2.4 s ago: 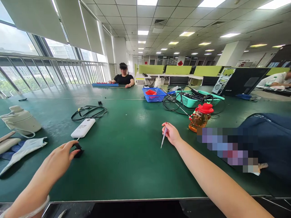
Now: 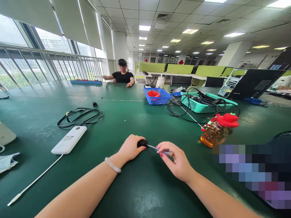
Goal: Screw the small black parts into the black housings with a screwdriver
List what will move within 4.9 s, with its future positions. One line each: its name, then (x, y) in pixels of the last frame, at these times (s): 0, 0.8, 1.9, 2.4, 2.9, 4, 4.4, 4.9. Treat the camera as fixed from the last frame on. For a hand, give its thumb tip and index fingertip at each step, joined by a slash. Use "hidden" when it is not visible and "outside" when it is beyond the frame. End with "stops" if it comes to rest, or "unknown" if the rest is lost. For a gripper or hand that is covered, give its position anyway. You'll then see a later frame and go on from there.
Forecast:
small silver screwdriver: (161, 151) (151, 163) (155, 160) (154, 158) (155, 158) (157, 155) (162, 144) (163, 144)
right hand: (162, 153)/(159, 153) (154, 171)/(148, 171) (156, 161)/(151, 161) (159, 161)/(152, 162) (160, 162)/(153, 163) (159, 158)/(154, 159) (164, 146)/(161, 144) (166, 143)/(164, 143)

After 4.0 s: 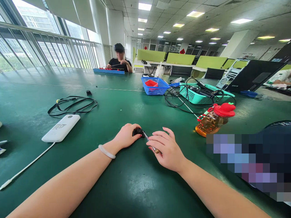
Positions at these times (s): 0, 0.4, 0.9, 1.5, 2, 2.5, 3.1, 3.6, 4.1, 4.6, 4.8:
small silver screwdriver: (151, 142) (157, 132) (158, 132) (153, 142) (155, 136) (157, 134) (158, 134) (161, 134) (156, 142) (156, 140) (157, 137)
black plastic housing: (138, 132) (139, 132) (139, 133) (138, 133) (139, 131) (139, 134) (142, 137) stops
small black insert with metal contacts: hidden hidden hidden (141, 129) (143, 125) (148, 122) stops
left hand: (141, 135)/(142, 130) (141, 135)/(141, 130) (141, 135)/(141, 130) (141, 135)/(142, 129) (141, 135)/(141, 126) (141, 137)/(143, 131) (143, 141)/(144, 133) stops
right hand: (152, 146)/(147, 146) (158, 134)/(155, 133) (160, 131)/(159, 131) (153, 143)/(149, 143) (157, 138)/(152, 138) (158, 134)/(156, 134) (158, 133)/(156, 133) (162, 133)/(160, 134) (155, 143)/(153, 142) (156, 140)/(153, 140) (157, 138)/(155, 138)

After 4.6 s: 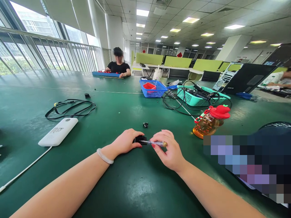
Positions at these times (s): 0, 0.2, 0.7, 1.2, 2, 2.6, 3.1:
small silver screwdriver: (154, 142) (155, 139) (152, 140) (158, 130) (156, 131) (160, 131) (160, 132)
small black insert with metal contacts: (145, 125) (145, 125) (145, 125) (145, 125) (144, 126) (141, 136) hidden
left hand: (142, 145)/(144, 136) (142, 145)/(144, 136) (141, 140)/(143, 133) (133, 130)/(137, 127) (141, 137)/(143, 133) (140, 140)/(144, 133) (144, 144)/(140, 139)
right hand: (153, 143)/(151, 143) (155, 140)/(152, 140) (152, 141)/(149, 140) (158, 133)/(154, 131) (155, 133)/(151, 131) (161, 131)/(158, 130) (161, 132)/(158, 131)

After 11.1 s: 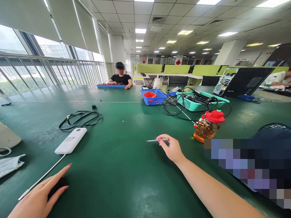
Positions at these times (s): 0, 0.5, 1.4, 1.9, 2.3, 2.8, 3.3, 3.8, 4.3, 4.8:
small silver screwdriver: (157, 140) (156, 141) (152, 153) (152, 152) (151, 152) (150, 152) (148, 155) (149, 154) (152, 151) (152, 151)
black plastic housing: (78, 175) (93, 167) (142, 141) stops
right hand: (159, 139)/(157, 140) (158, 141)/(156, 141) (152, 154)/(147, 153) (150, 154)/(146, 152) (149, 154)/(146, 152) (148, 155)/(146, 153) (147, 159)/(145, 158) (148, 157)/(146, 155) (150, 153)/(149, 153) (150, 153)/(147, 152)

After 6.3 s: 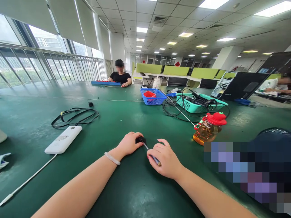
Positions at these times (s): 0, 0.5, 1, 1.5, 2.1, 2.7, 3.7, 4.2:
small silver screwdriver: (152, 154) (152, 149) (154, 146) (156, 142) (158, 138) (159, 142) (158, 147) (159, 146)
right hand: (150, 154)/(149, 156) (151, 151)/(149, 153) (152, 149)/(149, 148) (154, 146)/(152, 142) (157, 139)/(156, 137) (158, 144)/(154, 144) (157, 146)/(154, 149) (157, 146)/(155, 149)

